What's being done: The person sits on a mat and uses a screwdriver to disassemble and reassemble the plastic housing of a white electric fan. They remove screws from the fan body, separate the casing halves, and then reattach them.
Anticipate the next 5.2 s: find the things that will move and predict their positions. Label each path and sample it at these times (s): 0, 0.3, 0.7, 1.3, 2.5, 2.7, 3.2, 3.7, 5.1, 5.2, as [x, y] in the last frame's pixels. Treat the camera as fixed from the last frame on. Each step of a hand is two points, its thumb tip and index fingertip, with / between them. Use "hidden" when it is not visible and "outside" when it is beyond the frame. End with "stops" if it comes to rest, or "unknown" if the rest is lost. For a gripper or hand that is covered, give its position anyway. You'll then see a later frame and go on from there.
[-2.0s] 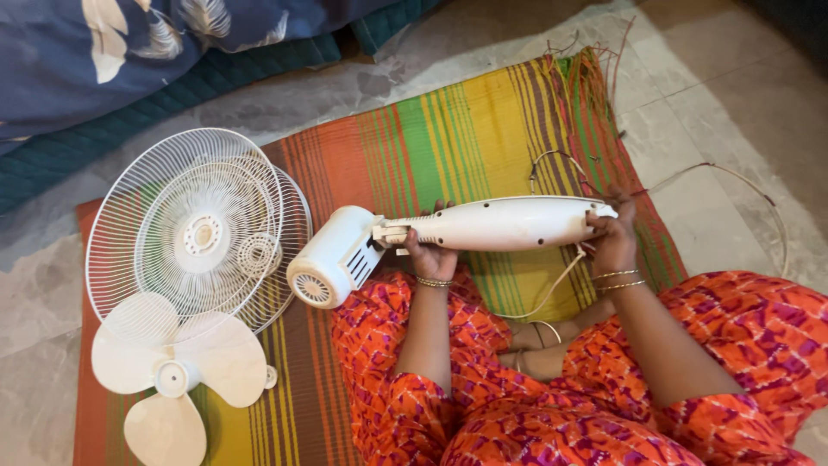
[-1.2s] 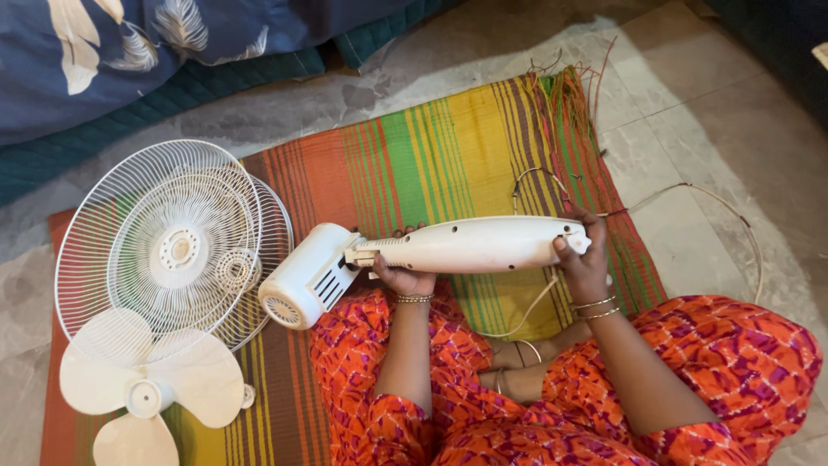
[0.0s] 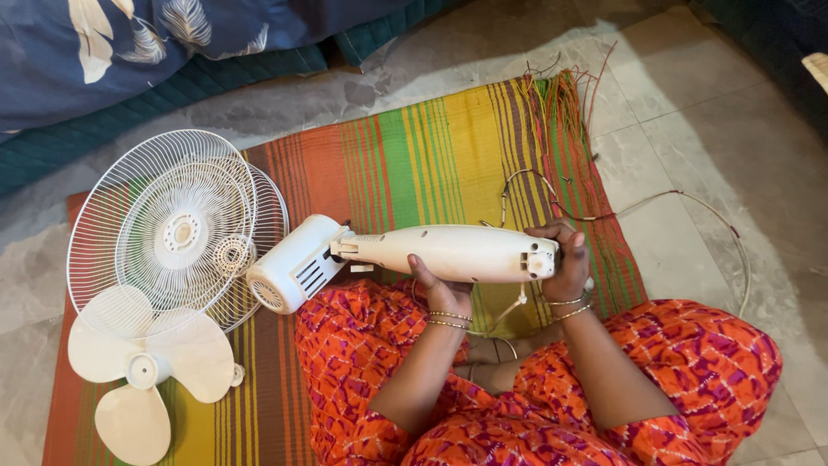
white fan body with motor housing: [414, 250] [413, 250] [407, 253] [413, 255] [408, 268] [406, 273] [406, 276] [409, 274] [428, 245] [423, 248]
left hand: [408, 263]/[435, 239] [403, 261]/[432, 236] [398, 259]/[428, 236] [401, 257]/[431, 236] [505, 306]/[497, 246] [496, 318]/[495, 259] [498, 321]/[497, 261] [499, 323]/[509, 258] [490, 272]/[429, 237] [432, 263]/[366, 262]
right hand: [584, 235]/[532, 235] [571, 261]/[530, 230] [499, 284]/[530, 233] [517, 285]/[547, 223] [508, 315]/[527, 248] [513, 322]/[518, 262] [516, 329]/[517, 260] [520, 328]/[531, 252] [535, 242]/[552, 228] [533, 241]/[551, 228]

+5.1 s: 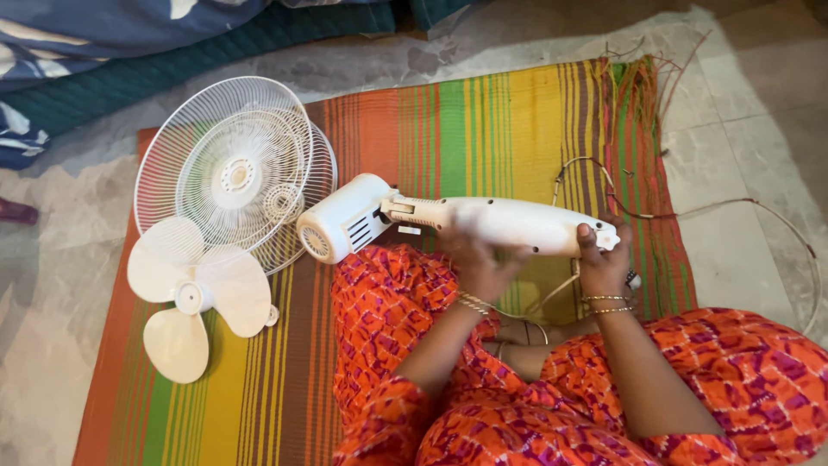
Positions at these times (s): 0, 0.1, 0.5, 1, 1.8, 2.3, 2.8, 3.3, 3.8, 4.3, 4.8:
white fan body with motor housing: [468, 217] [463, 220] [464, 218] [474, 223] [476, 216] [475, 216] [482, 219] [476, 218] [474, 224] [471, 215] [458, 198]
left hand: [531, 251]/[472, 207] [471, 234]/[405, 225] [403, 213]/[423, 202] [425, 205]/[428, 197] [431, 212]/[445, 199] [453, 213]/[464, 207] [452, 227]/[455, 224] [411, 257]/[402, 243] [358, 253]/[314, 250] [381, 269]/[341, 254] [430, 301]/[422, 280]
right hand: [583, 228]/[603, 217] [581, 227]/[602, 217] [586, 223]/[598, 220] [599, 228]/[609, 235] [604, 220]/[615, 225] [593, 217]/[606, 214] [601, 214]/[613, 217] [599, 216]/[614, 218] [601, 199]/[629, 205] [590, 180]/[632, 183] [569, 155]/[616, 155]

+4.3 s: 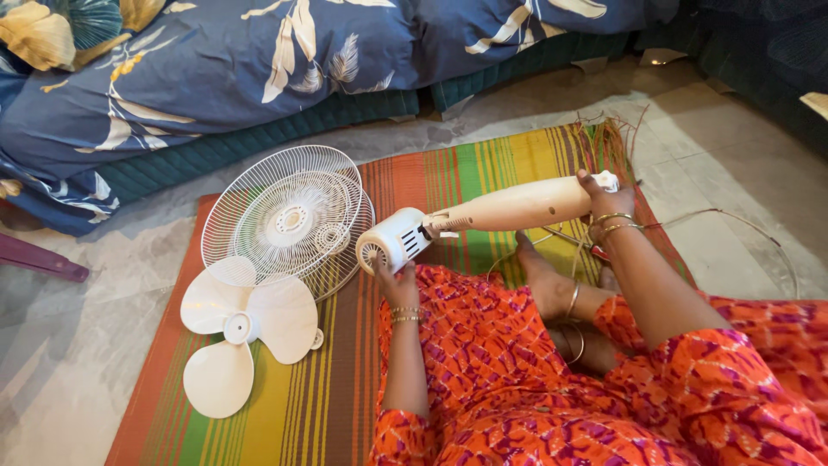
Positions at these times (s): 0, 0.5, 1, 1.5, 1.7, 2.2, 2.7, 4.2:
white fan body with motor housing: [489, 212] [477, 203] [482, 208] [490, 206] [488, 203] [500, 221] [509, 206] [501, 206]
left hand: [412, 265]/[375, 257] [466, 259]/[459, 241] [400, 292]/[360, 286] [347, 311]/[317, 304] [369, 297]/[339, 282] [387, 260]/[377, 226] [424, 209]/[403, 150] [438, 204]/[409, 172]
right hand: [581, 174]/[612, 183] [563, 159]/[596, 164] [567, 161]/[599, 163] [578, 159]/[606, 166] [583, 167]/[602, 174] [593, 197]/[596, 204] [603, 198]/[596, 214] [597, 200]/[594, 206]

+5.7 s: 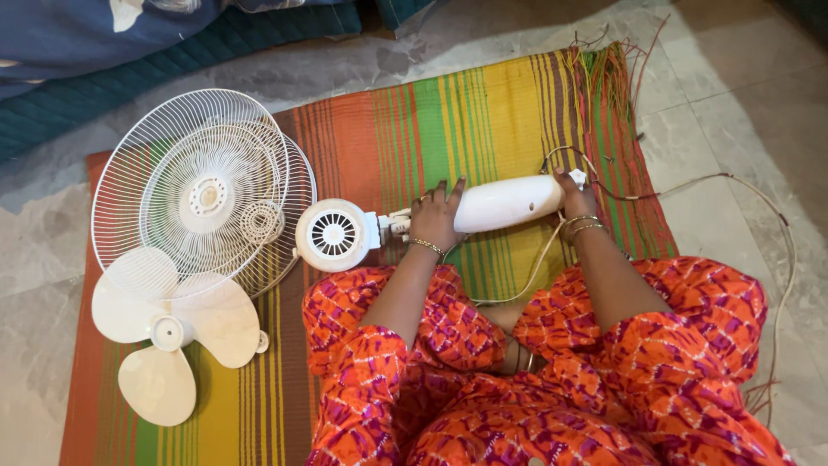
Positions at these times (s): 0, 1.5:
right hand: [560, 169]/[565, 179] [540, 197]/[562, 152]

